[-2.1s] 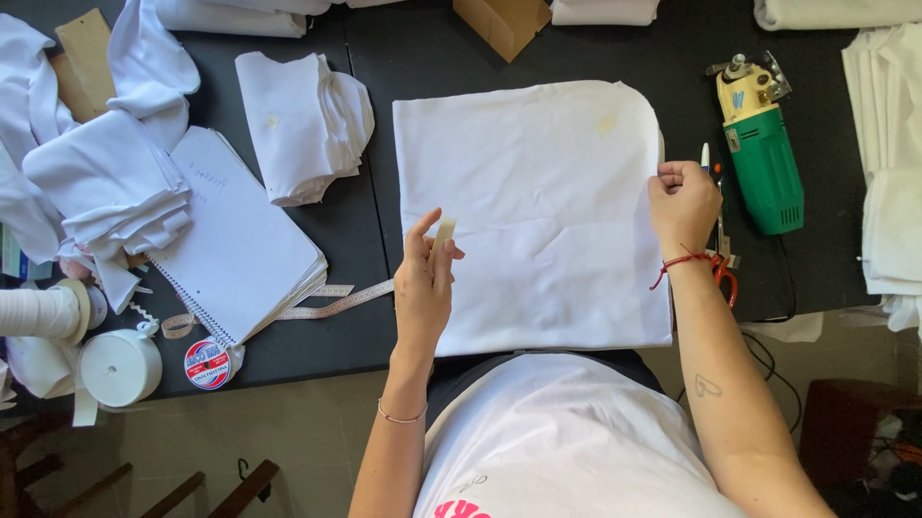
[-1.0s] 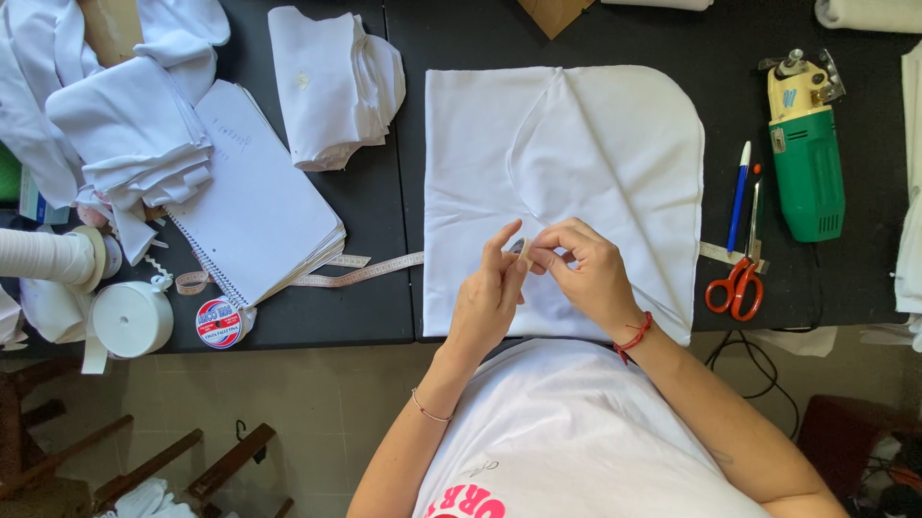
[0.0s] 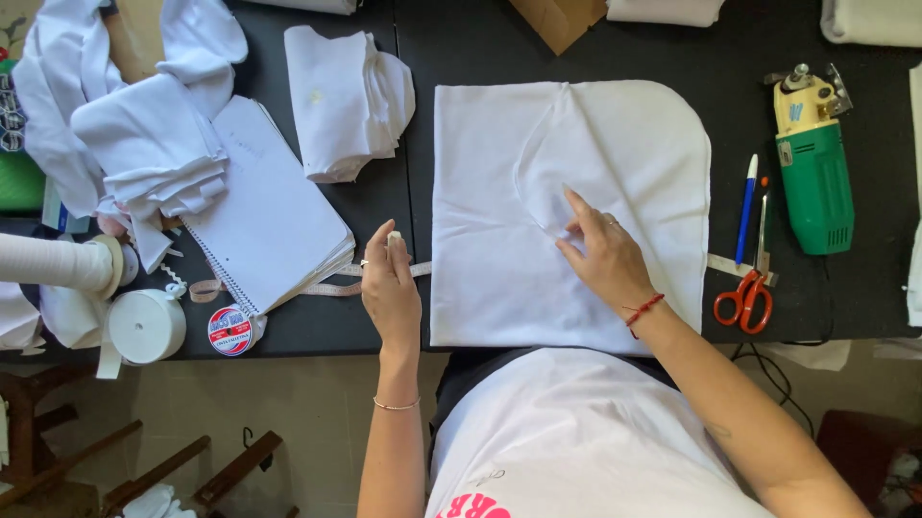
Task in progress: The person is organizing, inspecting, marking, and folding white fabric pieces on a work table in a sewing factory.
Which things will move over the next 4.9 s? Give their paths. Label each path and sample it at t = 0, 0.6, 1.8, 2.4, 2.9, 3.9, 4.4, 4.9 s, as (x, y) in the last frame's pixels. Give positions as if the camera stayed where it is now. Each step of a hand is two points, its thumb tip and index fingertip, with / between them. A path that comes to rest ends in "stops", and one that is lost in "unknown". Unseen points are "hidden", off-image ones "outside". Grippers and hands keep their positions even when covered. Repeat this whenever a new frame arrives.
white fabric piece with rounded corner: (571, 214) (571, 214) (571, 214) (571, 218) (569, 218) (703, 276) outside outside
roll of masking tape: (393, 250) (415, 247) (377, 237) (380, 246) stops
left hand: (393, 241)/(393, 226) (435, 248)/(429, 226) (400, 240)/(387, 226) (462, 307)/(432, 292) (461, 303)/(434, 292) (537, 146)/(569, 91) outside outside
right hand: (562, 244)/(568, 193) (563, 231)/(564, 188) (637, 144)/(663, 142) (615, 230)/(619, 226) (610, 260)/(611, 252) outside unknown

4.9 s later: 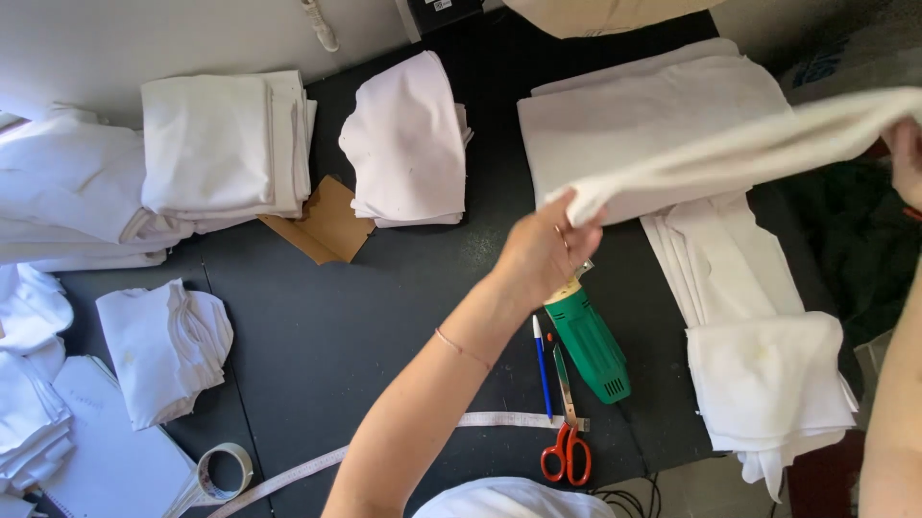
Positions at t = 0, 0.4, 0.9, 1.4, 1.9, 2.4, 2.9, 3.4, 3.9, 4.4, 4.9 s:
white fabric piece with rounded corner: (749, 150) (669, 116) (635, 121) (635, 121) (635, 121) (635, 121) (635, 121) (635, 121) (635, 121) hidden hidden
white fabric piece with rounded corner: (209, 142) (209, 142) (195, 141) (5, 391) (373, 392) (370, 386) (353, 400) (327, 402) (312, 426) (282, 441) (282, 441)
roll of masking tape: (225, 470) (225, 470) (225, 470) (225, 470) (225, 470) (225, 470) (225, 470) (225, 470) (219, 481) outside outside
left hand: (569, 198)/(577, 202) (429, 252)/(434, 246) (194, 182)/(182, 181) outside (274, 390)/(251, 362) (367, 417)/(367, 416) (259, 484)/(270, 481) (292, 507)/(296, 484) outside outside outside

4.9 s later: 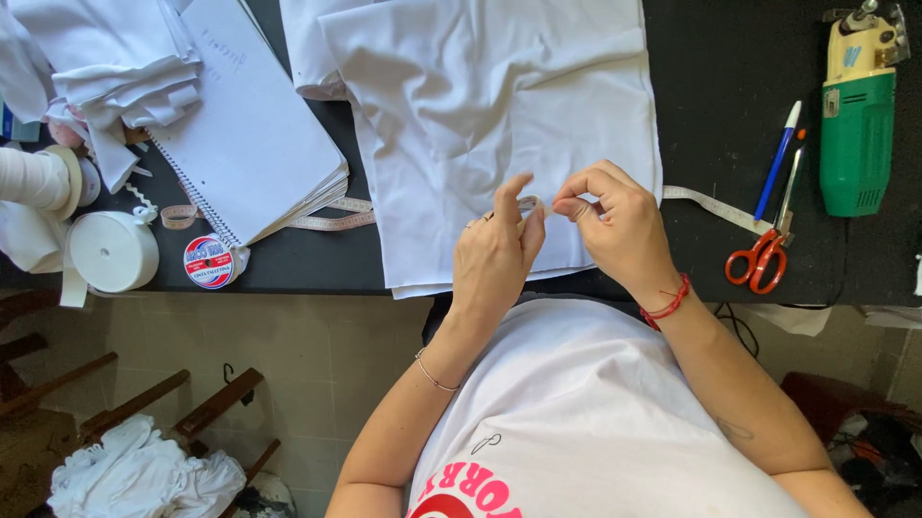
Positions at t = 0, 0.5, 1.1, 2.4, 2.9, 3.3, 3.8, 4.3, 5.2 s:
white fabric piece with rounded corner: (501, 129) (501, 129) (501, 129) (501, 129) (511, 150) (513, 146) (510, 144) (508, 146) (517, 126)
roll of masking tape: (521, 216) (412, 176) (550, 219) (340, 229) stops
left hand: (537, 212)/(534, 205) (424, 164)/(429, 161) (554, 222)/(570, 200) (391, 238)/(384, 208) (612, 229)/(597, 224) (581, 208)/(580, 208) (457, 160)/(462, 171) (460, 155)/(469, 159) (460, 93)/(469, 96)
right hand: (555, 195)/(558, 199) (611, 204)/(616, 203) (602, 191)/(603, 181) (652, 221)/(693, 172) (646, 214)/(720, 158) (636, 221)/(718, 158) (596, 215)/(611, 206) (595, 209)/(607, 203) (639, 165)/(633, 177)

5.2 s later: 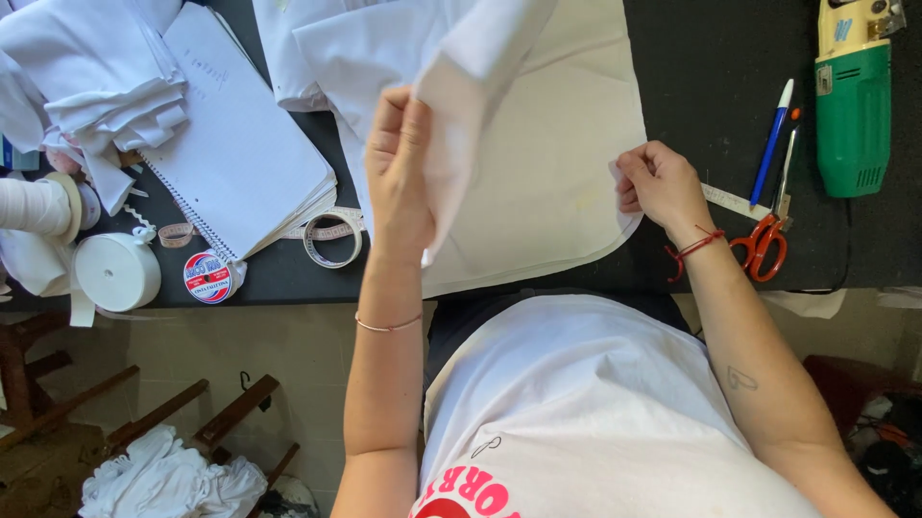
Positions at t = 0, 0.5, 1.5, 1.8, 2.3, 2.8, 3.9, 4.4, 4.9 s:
white fabric piece with rounded corner: (490, 129) (488, 137) (497, 133) (501, 139) (481, 132) (488, 132) (522, 182) outside outside
left hand: (417, 105)/(429, 106) (544, 189)/(553, 185) outside/(376, 21) (453, 25)/(371, 72) (582, 199)/(574, 173) (407, 236)/(414, 213) (325, 150)/(328, 151) outside outside
right hand: (623, 159)/(619, 171) (634, 147)/(618, 167) (613, 181)/(612, 178) (617, 181)/(615, 178) (593, 123)/(581, 128) (609, 158)/(603, 133) (886, 161)/(874, 150) unknown

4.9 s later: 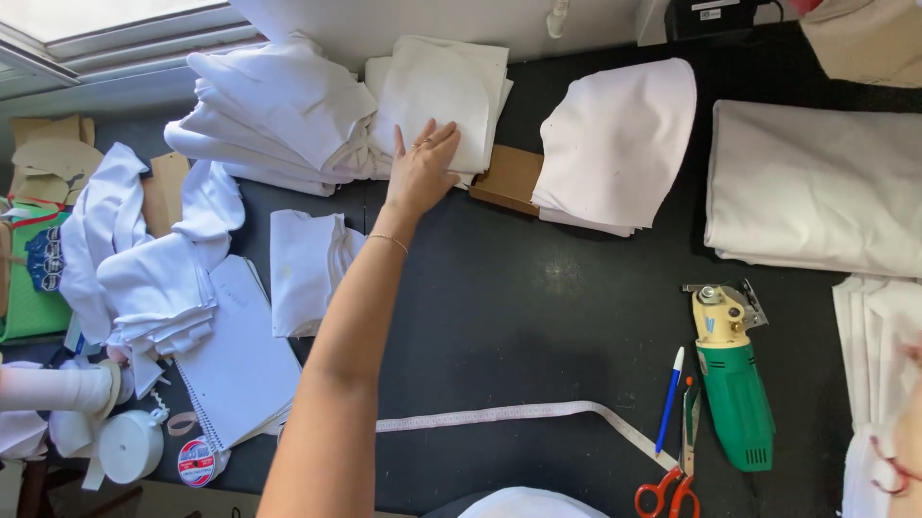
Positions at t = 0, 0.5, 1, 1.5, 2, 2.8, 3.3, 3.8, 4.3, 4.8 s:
folded white fabric piece: (439, 104) (341, 141) (410, 386) (412, 373) (423, 367) stops
roll of masking tape: (300, 437) (300, 437) (300, 437) (300, 437) (298, 436) (431, 477) (420, 466) (404, 467) (423, 469) (442, 478)
left hand: (449, 177)/(456, 133) (250, 223)/(249, 194) (222, 378)/(239, 368) (372, 509)/(376, 465) (332, 465)/(311, 450) outside/(422, 517) (403, 470)/(401, 472) (376, 488)/(394, 476) (403, 488)/(418, 478) (423, 507)/(426, 454)
right hand: (863, 318)/(875, 325) (584, 358)/(576, 333) (543, 463)/(547, 422) (526, 439)/(488, 406) (571, 453)/(582, 425) (431, 495)/(432, 482) (431, 512)/outside (511, 400)/(540, 371) (475, 454)/(494, 406) (447, 490)/(445, 480)

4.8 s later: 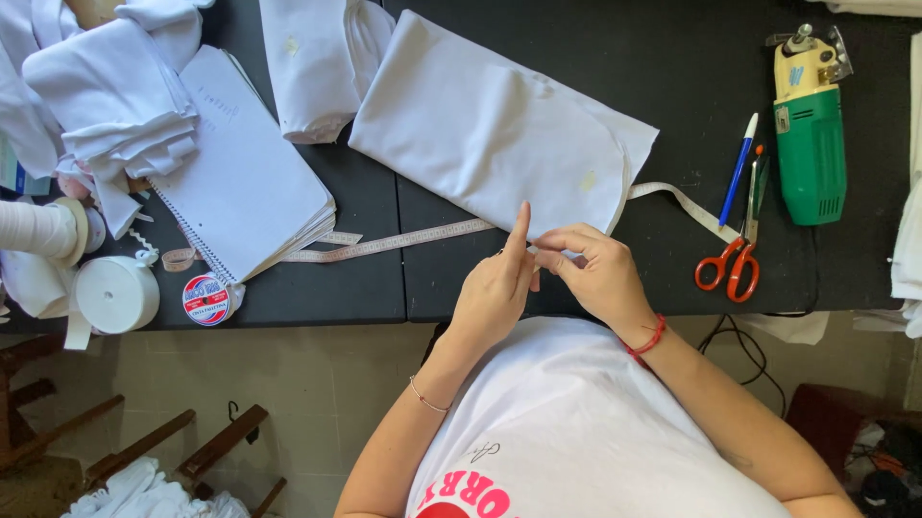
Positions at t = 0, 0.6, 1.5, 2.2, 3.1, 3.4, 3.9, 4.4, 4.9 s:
folded white fabric piece: (501, 135) (501, 135) (502, 141) (500, 138) (503, 144) (494, 151) (511, 140) (567, 159) outside
roll of masking tape: (519, 262) (521, 265) (373, 240) stops
left hand: (523, 264)/(523, 209) (539, 262)/(535, 263) (579, 202)/(571, 197) (591, 179)/(590, 184) (507, 239)/(503, 254) (494, 245)/(491, 257) (415, 140)/(382, 104) (463, 104)/(433, 106) outside
right hand: (542, 251)/(538, 243) (558, 248)/(564, 260) (595, 205)/(642, 158) (600, 189)/(661, 142) (625, 157)/(631, 155) (566, 198)/(578, 185) (617, 182)/(622, 221) (714, 154)/(711, 127) outside

